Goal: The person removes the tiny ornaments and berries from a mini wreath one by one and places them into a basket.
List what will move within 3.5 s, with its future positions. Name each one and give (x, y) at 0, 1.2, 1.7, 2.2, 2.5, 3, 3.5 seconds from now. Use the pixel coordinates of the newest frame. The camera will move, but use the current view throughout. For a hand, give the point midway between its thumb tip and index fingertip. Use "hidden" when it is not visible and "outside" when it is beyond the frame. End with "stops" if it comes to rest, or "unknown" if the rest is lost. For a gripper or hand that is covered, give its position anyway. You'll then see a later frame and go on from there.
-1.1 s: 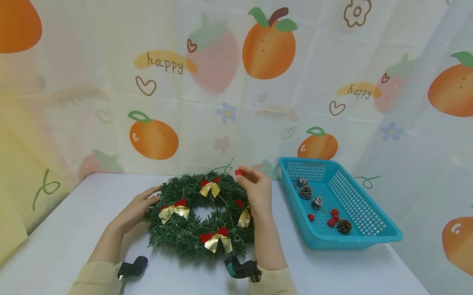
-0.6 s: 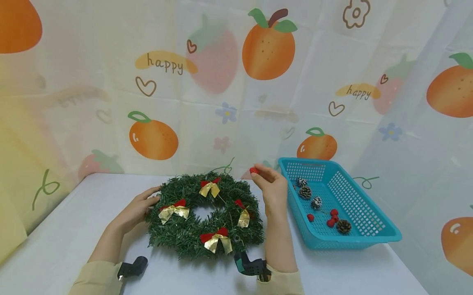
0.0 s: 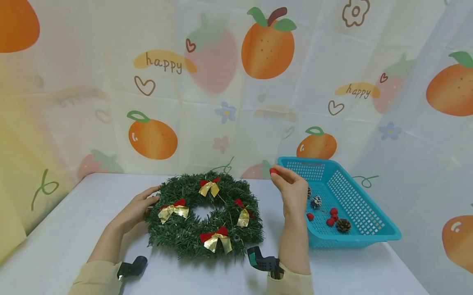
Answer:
small red berry: (273, 170) (304, 181) (314, 188) (316, 193) (317, 194) (317, 197) (317, 200)
right hand: (269, 170) (300, 179) (309, 186) (312, 191) (314, 191) (316, 192) (318, 191)

